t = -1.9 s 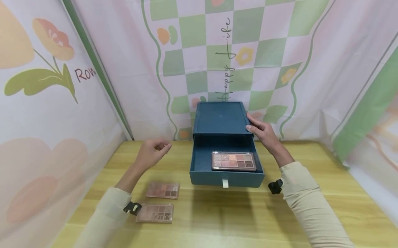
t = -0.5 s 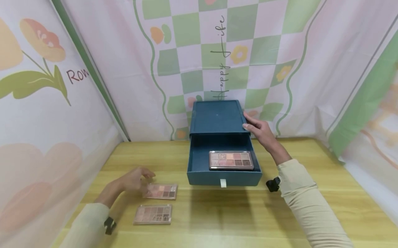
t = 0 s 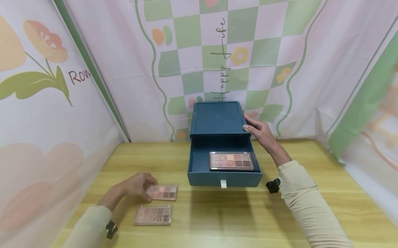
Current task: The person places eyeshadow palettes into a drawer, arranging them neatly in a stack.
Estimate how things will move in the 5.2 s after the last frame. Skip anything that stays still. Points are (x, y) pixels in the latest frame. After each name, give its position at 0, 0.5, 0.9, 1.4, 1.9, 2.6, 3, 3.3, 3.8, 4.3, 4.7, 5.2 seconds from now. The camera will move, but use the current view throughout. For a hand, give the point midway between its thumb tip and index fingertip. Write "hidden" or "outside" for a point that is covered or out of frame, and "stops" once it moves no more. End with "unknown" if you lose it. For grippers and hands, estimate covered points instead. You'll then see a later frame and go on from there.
pink eyeshadow palette: (160, 192) (160, 192) (161, 192) (161, 186) (163, 179) (161, 167) (162, 160) (163, 157) (173, 150) (194, 146) (211, 149) (225, 153)
left hand: (162, 193) (161, 194) (161, 193) (159, 188) (161, 182) (158, 171) (158, 164) (158, 161) (169, 155) (189, 150) (206, 151) (221, 153)

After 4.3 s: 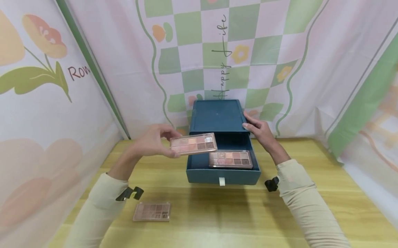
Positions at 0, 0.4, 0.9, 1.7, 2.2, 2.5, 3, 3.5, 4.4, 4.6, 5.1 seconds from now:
pink eyeshadow palette: (193, 144) (212, 147) (224, 151) (232, 157) stops
left hand: (189, 148) (206, 149) (220, 151) (228, 157) (227, 157) (226, 151) (207, 144) (192, 153) (165, 190) (158, 197) (155, 211)

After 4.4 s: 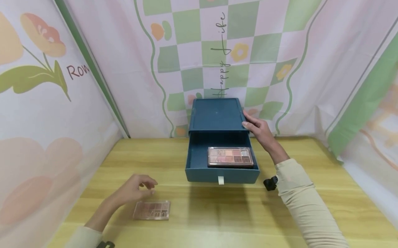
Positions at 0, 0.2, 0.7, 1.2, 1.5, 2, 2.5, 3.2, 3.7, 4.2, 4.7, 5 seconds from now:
beige-brown eyeshadow palette with lettering: (152, 210) (152, 210) (151, 211) (151, 211) (151, 211) (151, 208) (152, 200) (150, 174) (174, 155) (216, 152) (232, 154) (232, 156)
left hand: (164, 189) (157, 196) (155, 210) (154, 214) (153, 214) (153, 210) (152, 203) (149, 178) (173, 158) (215, 154) (231, 155) (231, 156)

